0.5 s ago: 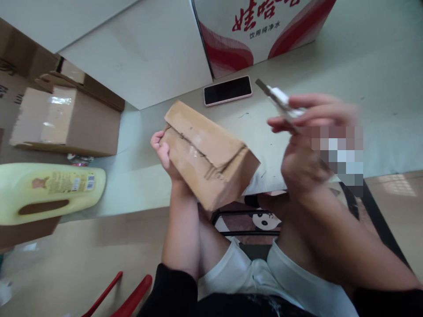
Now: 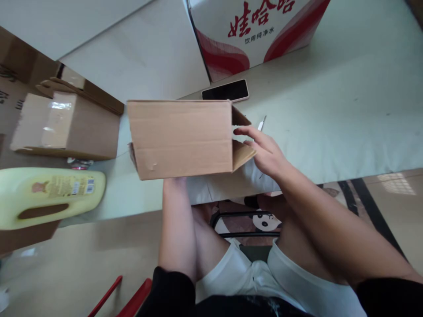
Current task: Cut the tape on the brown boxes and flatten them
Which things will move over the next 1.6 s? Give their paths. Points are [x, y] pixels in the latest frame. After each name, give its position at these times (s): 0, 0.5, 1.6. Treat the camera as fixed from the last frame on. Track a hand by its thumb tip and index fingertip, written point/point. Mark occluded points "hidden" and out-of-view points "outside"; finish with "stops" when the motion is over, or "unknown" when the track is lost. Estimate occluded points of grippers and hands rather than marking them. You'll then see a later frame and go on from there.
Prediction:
brown cardboard box with torn flap: [187, 138] [224, 125] [212, 119]
right hand: [239, 144]/[230, 136] [232, 173]/[226, 145] [230, 150]/[238, 139]

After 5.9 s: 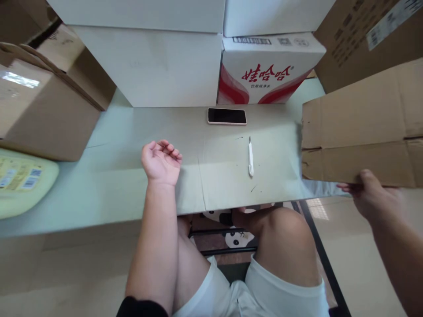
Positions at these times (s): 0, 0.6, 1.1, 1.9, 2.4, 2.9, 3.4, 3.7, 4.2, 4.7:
taped brown box with notched flaps: [43, 107] [43, 107] [43, 107] [51, 115] [110, 128] [193, 170] [203, 157] [206, 154] [205, 162] [207, 162]
left hand: [152, 140]/[162, 144] [153, 136]/[162, 142] [127, 149]/[140, 147] [82, 173]/[86, 180] [41, 202]/[42, 210] [63, 161]/[87, 152] [91, 149]/[134, 149] [122, 149]/[152, 150] [157, 141]/[152, 137] [163, 142]/[158, 133]
right hand: [350, 168]/[358, 178] [282, 137]/[281, 135] [243, 142]/[239, 138] [25, 170]/outside [99, 146]/[88, 150] [223, 188]/[218, 195] [238, 168]/[238, 148] [237, 170]/[230, 163] [242, 174]/[233, 160] [240, 182]/[236, 159]

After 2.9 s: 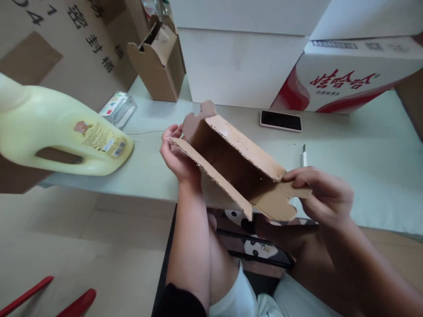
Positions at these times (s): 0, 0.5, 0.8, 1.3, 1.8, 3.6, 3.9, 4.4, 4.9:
taped brown box with notched flaps: [235, 166] [247, 155] [249, 152] [245, 161] [248, 161] [238, 155] [229, 150] [266, 129] [256, 151]
left hand: [161, 133]/[176, 129] [187, 126]/[216, 133] [213, 130]/[226, 137] [233, 129]/[224, 125] [236, 131]/[230, 123] [219, 131]/[229, 130] [209, 129]/[217, 128] [244, 131]/[249, 148] [244, 132]/[232, 124]
right hand: [297, 186]/[295, 192] [313, 170]/[323, 148] [305, 172]/[302, 163] [312, 177]/[309, 161] [312, 185]/[312, 160] [306, 173]/[314, 149] [299, 168]/[294, 153] [298, 185]/[307, 153] [322, 174]/[312, 164]

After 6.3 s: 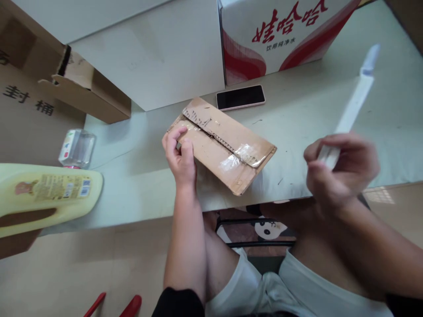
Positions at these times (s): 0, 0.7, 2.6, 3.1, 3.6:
white utility knife: [350, 110] [283, 189] [282, 174] [284, 171] [317, 127]
taped brown box with notched flaps: [223, 145] [222, 139] stops
right hand: [303, 162]/[313, 144] [277, 200]/[269, 201] [273, 186]/[265, 183] [269, 173]/[265, 171] [293, 165]/[294, 152]

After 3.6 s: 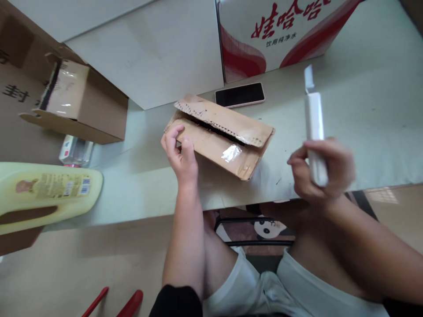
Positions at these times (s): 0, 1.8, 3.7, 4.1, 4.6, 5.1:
white utility knife: [315, 128] hidden hidden hidden [266, 132] [266, 132]
taped brown box with notched flaps: [221, 137] [224, 135] [213, 134] [220, 135] [370, 82] hidden
left hand: [185, 137]/[182, 128] [174, 141]/[182, 145] [139, 148]/[157, 135] [158, 141]/[162, 136] [150, 150]/[157, 149] [154, 144]/[160, 145]
right hand: [291, 165]/[292, 153] [272, 147]/[270, 142] [279, 140]/[275, 130] [277, 148]/[274, 153] [385, 147]/[386, 151] unknown

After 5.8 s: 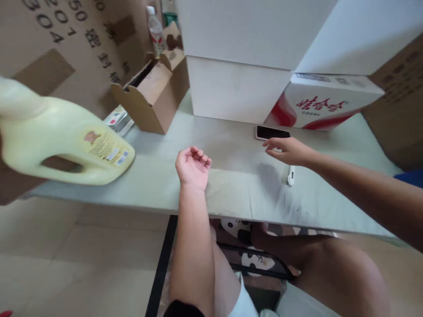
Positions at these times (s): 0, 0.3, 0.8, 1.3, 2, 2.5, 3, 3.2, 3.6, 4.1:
taped brown box with notched flaps: [151, 95] [151, 95] [156, 107] [235, 168] [257, 168] [255, 165] [265, 172] [257, 174] stops
left hand: [189, 148]/[193, 151] [174, 152]/[175, 154] [153, 162]/[154, 165] [163, 151]/[164, 137] [250, 142]/[251, 146] [245, 152]/[239, 141] unknown
right hand: [266, 154]/[262, 150] [186, 135]/[178, 131] [174, 136]/[159, 127] [285, 198]/[276, 195] [303, 195]/[306, 197] [308, 192]/[310, 179] [316, 193]/[305, 178] [308, 191]/[303, 179] [306, 192]/[300, 180] [314, 181]/[301, 172]

